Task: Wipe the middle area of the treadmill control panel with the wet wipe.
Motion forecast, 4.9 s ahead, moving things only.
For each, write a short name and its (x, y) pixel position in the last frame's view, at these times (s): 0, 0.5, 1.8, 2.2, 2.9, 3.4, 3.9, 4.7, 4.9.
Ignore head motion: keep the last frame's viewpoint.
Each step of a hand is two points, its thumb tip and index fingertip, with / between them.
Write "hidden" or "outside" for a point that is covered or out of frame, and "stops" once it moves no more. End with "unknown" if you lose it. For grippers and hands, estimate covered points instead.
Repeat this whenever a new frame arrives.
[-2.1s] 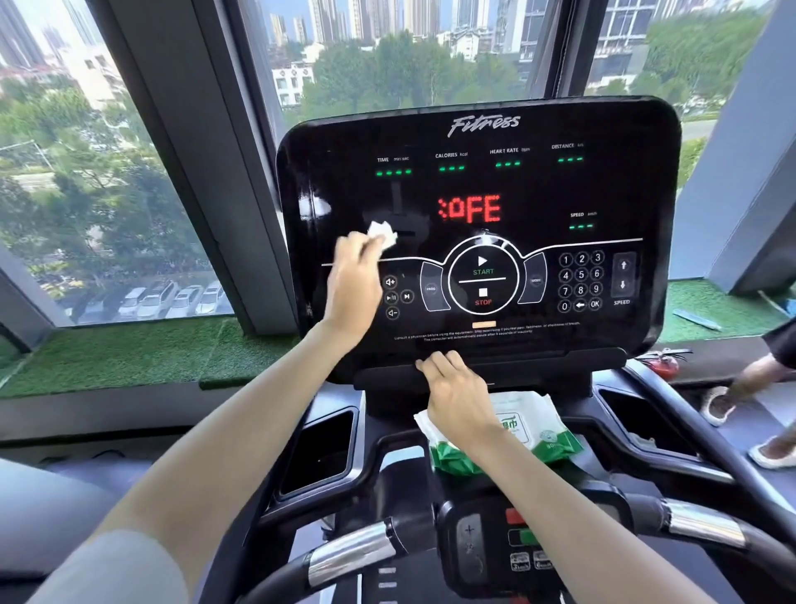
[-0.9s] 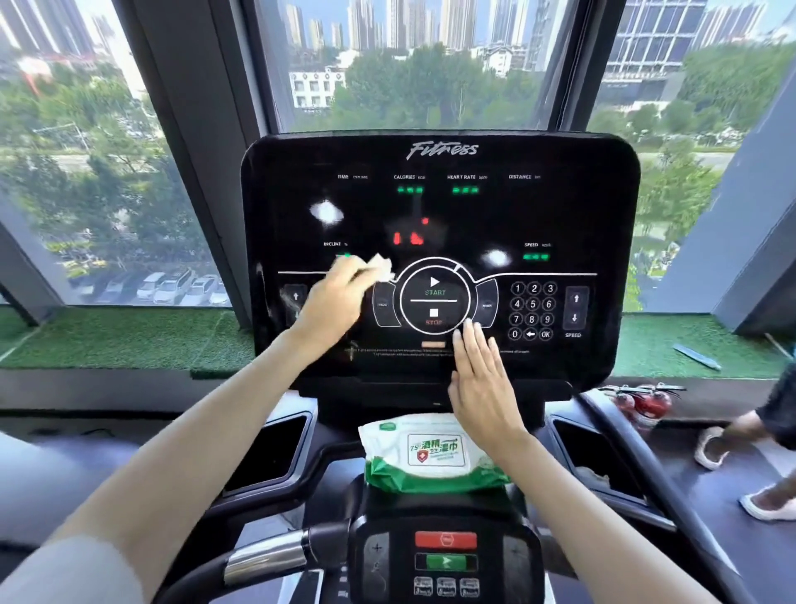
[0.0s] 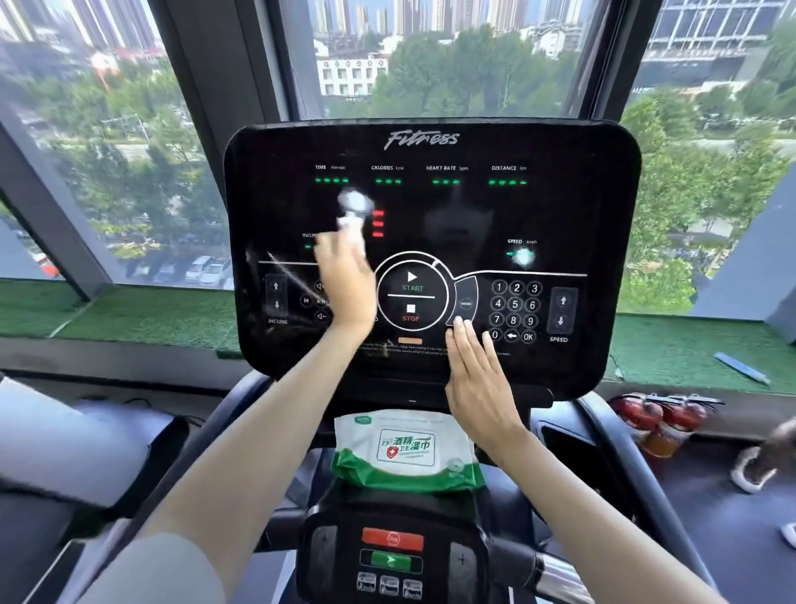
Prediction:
white wet wipe: (351, 230) (448, 275) (417, 296) (422, 290) (469, 288) (479, 284) (470, 296) (458, 298) (451, 299)
left hand: (352, 249)/(354, 223) (431, 287)/(452, 272) (408, 299)/(415, 272) (423, 300)/(418, 291) (465, 298)/(467, 287) (450, 302)/(454, 267) (471, 279)/(466, 261) (448, 295)/(432, 251) (447, 287)/(429, 229)
right hand: (461, 371)/(458, 332) (459, 371)/(459, 333) (420, 298)/(422, 297) (427, 292)/(424, 293) (462, 309)/(467, 284) (507, 293)/(504, 265) (510, 284)/(506, 250) (478, 292)/(475, 279) (458, 305)/(456, 292)

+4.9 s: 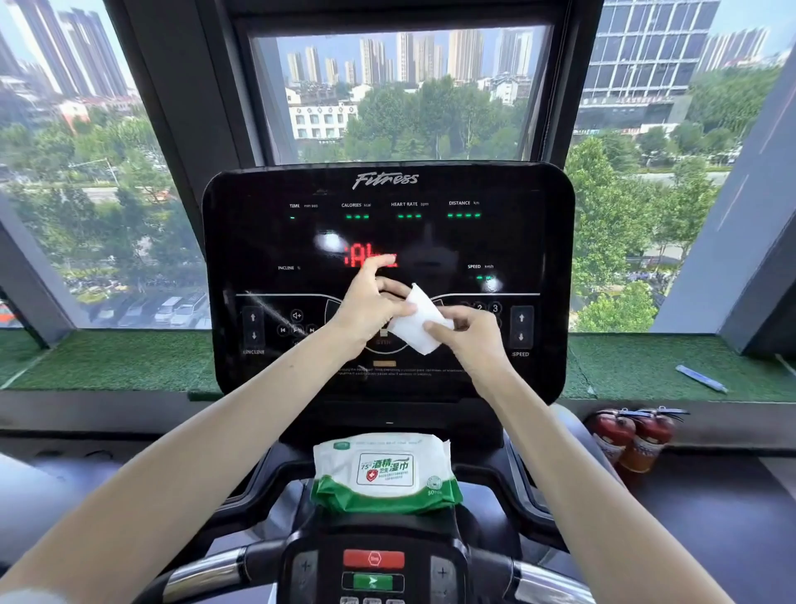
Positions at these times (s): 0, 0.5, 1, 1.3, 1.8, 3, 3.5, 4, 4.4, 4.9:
white wet wipe: (419, 320) (358, 311) (253, 285) (249, 274) (315, 252) (404, 258) (462, 328) (439, 290) (412, 269) (478, 351)
left hand: (415, 309)/(396, 258) (355, 302)/(357, 298) (254, 296)/(259, 290) (250, 288)/(252, 272) (302, 273)/(316, 249) (421, 271)/(416, 268) (448, 316)/(461, 317) (414, 289)/(430, 279) (406, 285)/(413, 276) (469, 344)/(477, 339)
right hand: (426, 326)/(423, 314) (375, 317)/(364, 327) (373, 371)/(362, 333) (386, 372)/(377, 318) (415, 365)/(407, 308) (472, 387)/(467, 331) (493, 392)/(494, 333) (497, 383)/(501, 327) (502, 390)/(503, 328) (513, 391)/(508, 327)

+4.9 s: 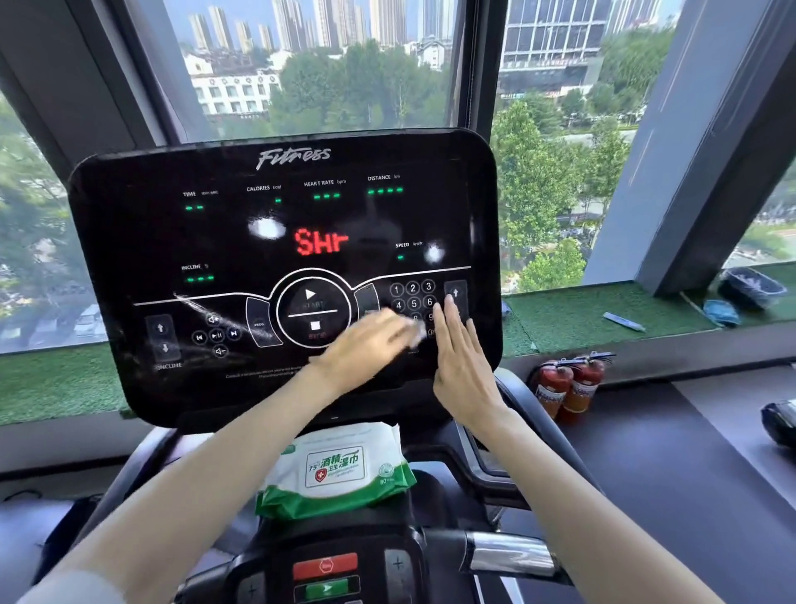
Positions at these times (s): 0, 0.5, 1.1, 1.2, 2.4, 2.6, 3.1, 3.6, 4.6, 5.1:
white wet wipe: (415, 333) (427, 307) (462, 338) (456, 281) (478, 316) (469, 352) (339, 348) (150, 330) (130, 313) (144, 355)
left hand: (405, 327)/(414, 320) (413, 314)/(423, 309) (435, 323)/(451, 326) (425, 279)/(449, 276) (447, 316)/(463, 318) (445, 357)/(458, 354) (308, 384)/(337, 349) (139, 361)/(148, 331) (128, 321)/(143, 338) (138, 366)/(152, 354)
right hand: (454, 368)/(443, 304) (468, 380)/(466, 322) (462, 367)/(474, 342) (462, 363)/(475, 344) (489, 372)/(483, 349) (486, 383)/(478, 350) (368, 390)/(353, 347) (246, 415)/(223, 366) (235, 422)/(218, 374) (232, 435)/(208, 386)

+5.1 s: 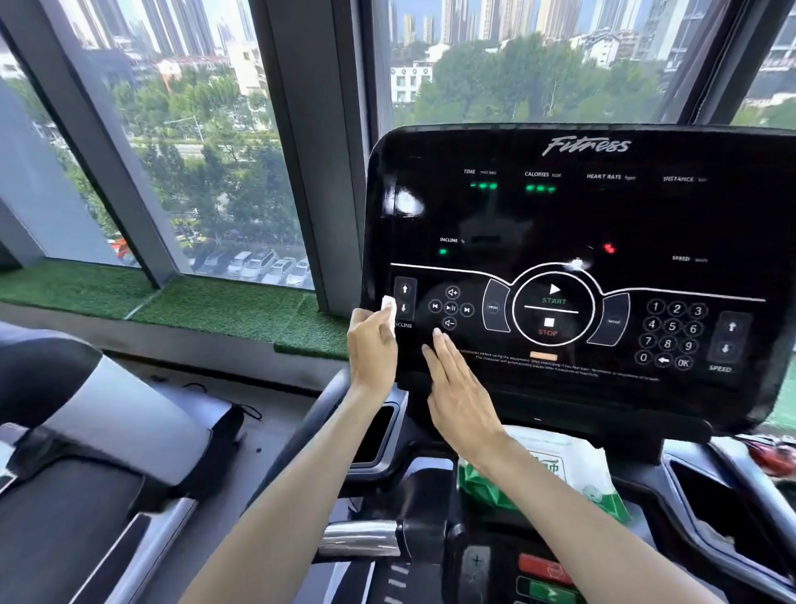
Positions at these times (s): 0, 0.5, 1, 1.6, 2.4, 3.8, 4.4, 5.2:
white wet wipe: (388, 310) (387, 342) (397, 222) (479, 230) (453, 168) (569, 219) (666, 248) (659, 296)
left hand: (383, 318)/(393, 310) (383, 350)/(391, 346) (387, 234)/(404, 239) (481, 240)/(483, 235) (431, 197)/(446, 169) (558, 240)/(574, 215) (635, 256)/(659, 244) (618, 290)/(648, 305)
right hand: (446, 404)/(433, 353) (452, 407)/(439, 357) (486, 349)/(477, 302) (555, 317)/(553, 266) (550, 302)/(548, 254) (631, 325)/(617, 305) (709, 339)/(692, 303) (689, 367)/(680, 338)

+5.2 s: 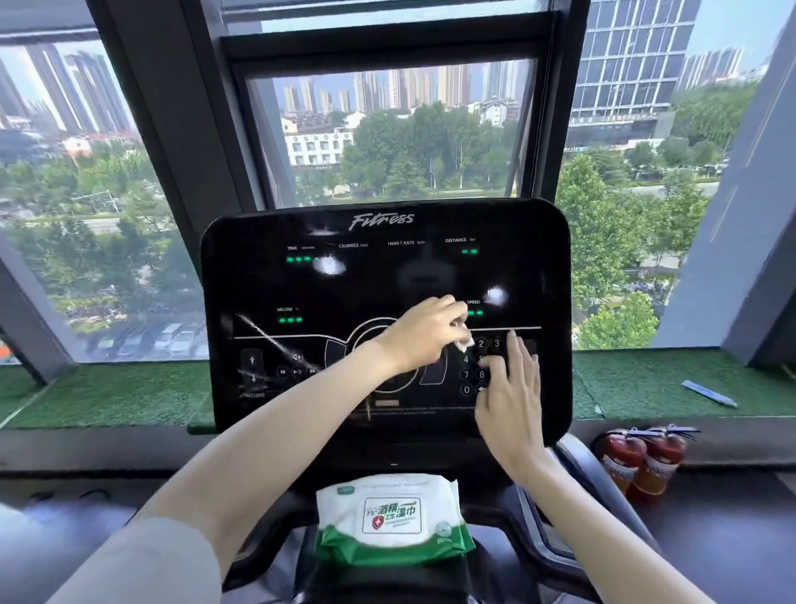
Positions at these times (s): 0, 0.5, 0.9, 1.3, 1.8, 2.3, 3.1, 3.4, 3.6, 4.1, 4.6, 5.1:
white wet wipe: (463, 336) (303, 399) (347, 376) (279, 393) (420, 370) (470, 374) (516, 417) (435, 367) (365, 258) (445, 406) (296, 279) (401, 310)
left hand: (433, 335)/(456, 345) (272, 400)/(296, 406) (330, 399)/(350, 375) (271, 418)/(274, 393) (404, 386)/(413, 374) (465, 399)/(469, 380) (492, 411)/(513, 417) (417, 356)/(432, 367) (344, 274)/(365, 261) (411, 418)/(437, 410) (300, 298)/(301, 278) (384, 324)/(405, 314)
right hand: (495, 394)/(484, 370) (410, 433)/(393, 403) (423, 446)/(405, 415) (437, 454)/(422, 425) (482, 441)/(467, 420) (538, 440)/(524, 416) (544, 469)/(527, 454) (510, 445)/(493, 426) (489, 421)/(473, 405) (480, 419)/(469, 400) (462, 366)/(452, 332) (468, 360)/(454, 326)

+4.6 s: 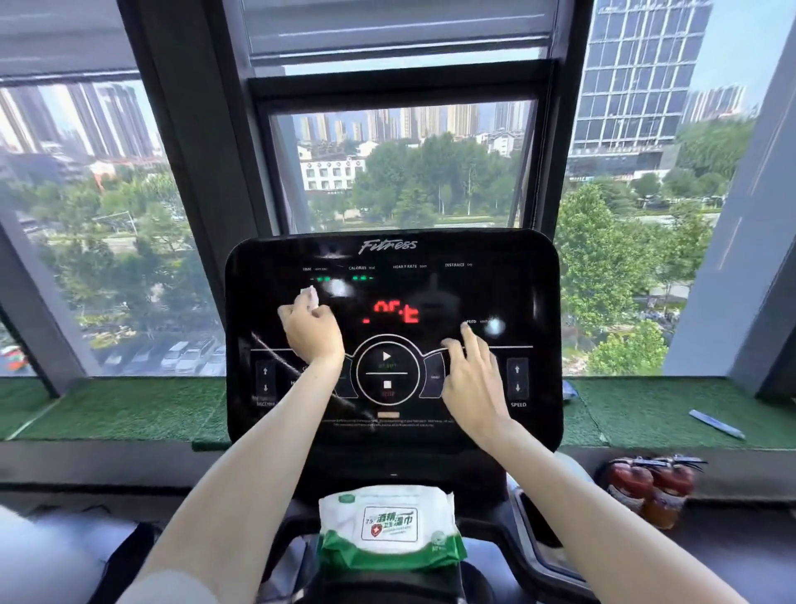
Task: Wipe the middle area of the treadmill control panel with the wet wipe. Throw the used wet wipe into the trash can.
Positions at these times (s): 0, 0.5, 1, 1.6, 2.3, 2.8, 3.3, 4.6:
white wet wipe: (310, 296) (403, 326) (448, 343) (411, 367) (351, 401) (596, 554) hidden hidden
left hand: (313, 313)/(314, 296) (388, 339)/(407, 330) (421, 367)/(454, 338) (400, 383)/(416, 367) (342, 404)/(356, 404) (574, 540)/(582, 515) unknown
right hand: (459, 379)/(450, 348) (464, 374)/(452, 343) (471, 373)/(459, 352) (462, 387)/(454, 383) (375, 410)/(382, 383) (637, 570)/(634, 562) unknown

